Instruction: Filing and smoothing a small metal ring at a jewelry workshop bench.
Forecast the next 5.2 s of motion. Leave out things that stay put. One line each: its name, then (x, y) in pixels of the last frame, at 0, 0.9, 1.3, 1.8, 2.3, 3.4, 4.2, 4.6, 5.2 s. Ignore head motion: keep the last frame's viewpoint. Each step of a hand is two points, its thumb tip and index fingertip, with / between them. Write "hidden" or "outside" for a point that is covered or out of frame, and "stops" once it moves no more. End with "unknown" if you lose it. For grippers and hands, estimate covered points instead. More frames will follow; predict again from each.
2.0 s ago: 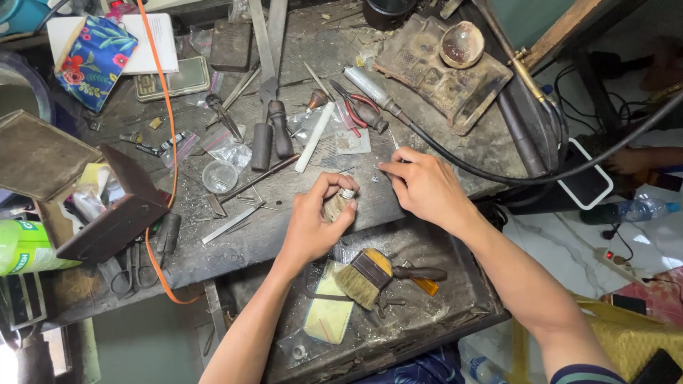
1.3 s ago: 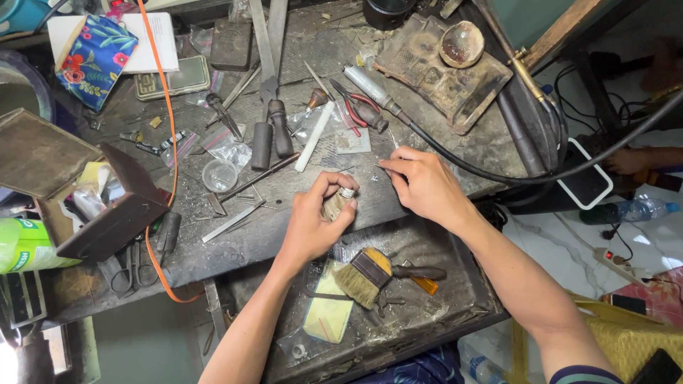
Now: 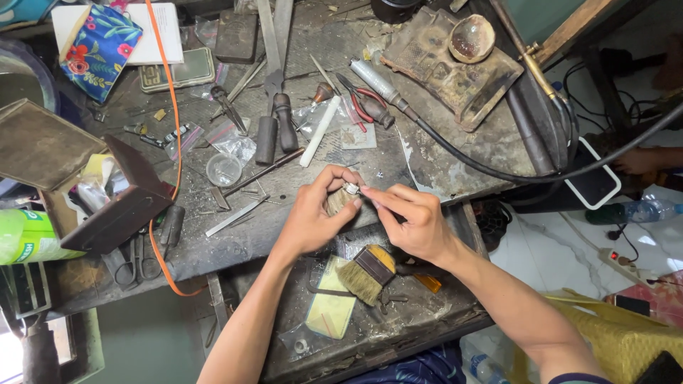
left hand: (358, 203)/(354, 182) (358, 200)/(354, 184) (359, 200)/(354, 184) (358, 199)/(354, 185) (358, 198)/(354, 185) (346, 195)/(355, 184) stops
right hand: (378, 199)/(362, 193) (380, 200)/(362, 196) (379, 199)/(360, 195) (379, 199)/(361, 195) (375, 200)/(359, 202) (378, 204)/(361, 201) (393, 177)/(372, 167) (389, 152)/(372, 143) (373, 146)/(354, 143)

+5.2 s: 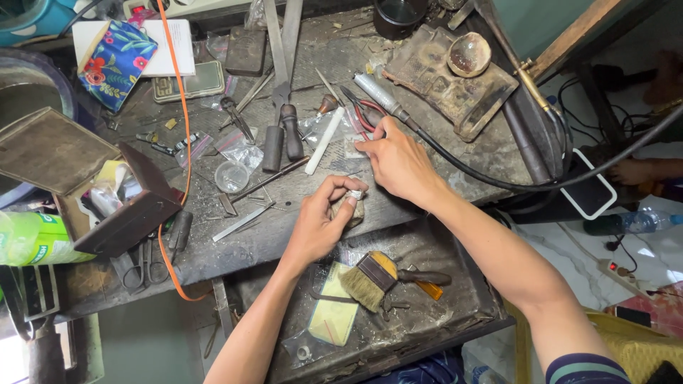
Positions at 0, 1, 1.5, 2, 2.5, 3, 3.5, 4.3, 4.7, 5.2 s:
right hand: (375, 155)/(357, 152) (391, 181)/(383, 182) (391, 183)/(383, 182) (396, 181)/(388, 177) (405, 186)/(392, 182) (404, 183)/(393, 178) (402, 184)/(389, 177) (386, 205)/(368, 198) stops

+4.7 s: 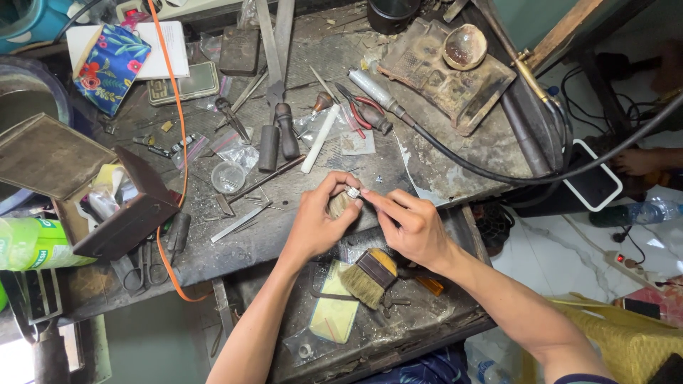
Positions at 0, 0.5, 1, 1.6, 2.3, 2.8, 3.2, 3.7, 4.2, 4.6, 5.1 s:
left hand: (359, 203)/(357, 185) (358, 201)/(358, 186) (358, 202)/(357, 190) (358, 199)/(357, 189) (358, 200)/(357, 189) (357, 200)/(357, 190) (356, 201)/(357, 191) (346, 197)/(355, 187) (347, 192)/(350, 181) (353, 197)/(347, 185) (355, 194)/(348, 183)
right hand: (381, 202)/(361, 196) (381, 203)/(361, 195) (381, 202)/(360, 195) (381, 203)/(361, 197) (380, 205)/(361, 198) (376, 207)/(359, 209) (374, 210)/(357, 206) (377, 204)/(363, 197) (393, 195)/(374, 182) (411, 167)/(401, 166) (407, 166)/(399, 164)

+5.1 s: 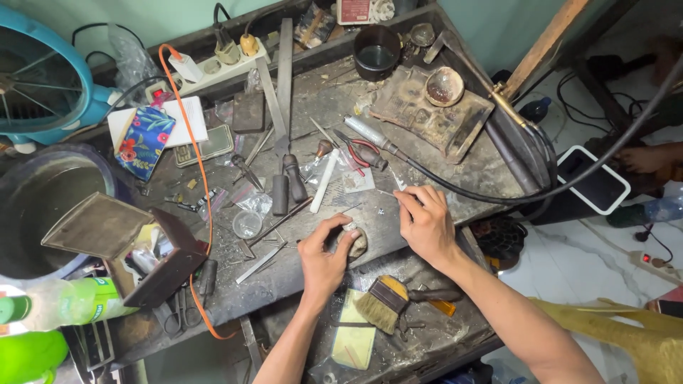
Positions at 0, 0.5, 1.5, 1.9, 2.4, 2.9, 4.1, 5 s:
graver with round wooden knob handle: (322, 151) (322, 151) (322, 151) (322, 151) (322, 151) (322, 151) (353, 148) (333, 158)
small clear zip bag: (335, 165) (335, 165) (335, 165) (335, 165) (335, 165) hidden (342, 138) (341, 142)
right hand: (403, 198)/(396, 197) (401, 200)/(395, 197) (399, 203)/(396, 196) (398, 203)/(396, 196) (354, 190)/(348, 173) (343, 177)/(346, 166) (364, 159)/(361, 153) (340, 164)/(328, 160)

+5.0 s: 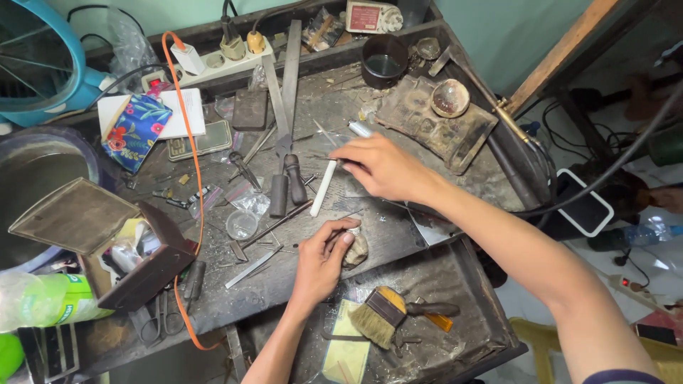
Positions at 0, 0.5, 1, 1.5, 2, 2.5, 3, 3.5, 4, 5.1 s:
small silver ring: (353, 230) (351, 228) (324, 219) (327, 220) (328, 220) (332, 223) (348, 231) stops
graver with round wooden knob handle: (337, 160) (393, 187) (361, 188) (363, 207) (361, 205) (361, 207) (368, 217) (370, 219) (378, 205) (376, 210)
left hand: (350, 234)/(356, 225) (346, 232)/(352, 221) (318, 223)/(322, 211) (321, 223)/(325, 212) (322, 224)/(326, 213) (325, 225)/(330, 214) (341, 229)/(348, 225) stops
right hand: (345, 165)/(333, 161) (382, 195)/(377, 196) (349, 193)/(341, 188) (364, 210)/(361, 206) (362, 205)/(362, 206) (367, 207)/(362, 206) (372, 215)/(369, 216) (375, 219)/(369, 219) (386, 207)/(374, 203) (376, 215)/(370, 209)

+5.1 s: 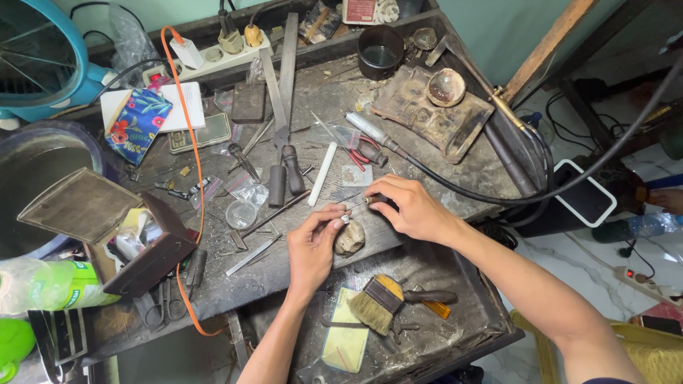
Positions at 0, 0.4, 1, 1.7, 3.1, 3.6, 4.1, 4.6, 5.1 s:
graver with round wooden knob handle: (372, 199) (370, 202) (361, 208) (382, 219) (379, 221) stops
right hand: (372, 204)/(366, 199) (371, 204)/(365, 200) (366, 208)/(352, 208) (377, 225)/(375, 223) (375, 224)/(362, 214) (372, 227)/(357, 223) (369, 224)/(359, 227) (368, 224)/(363, 232) (367, 222)/(359, 228)

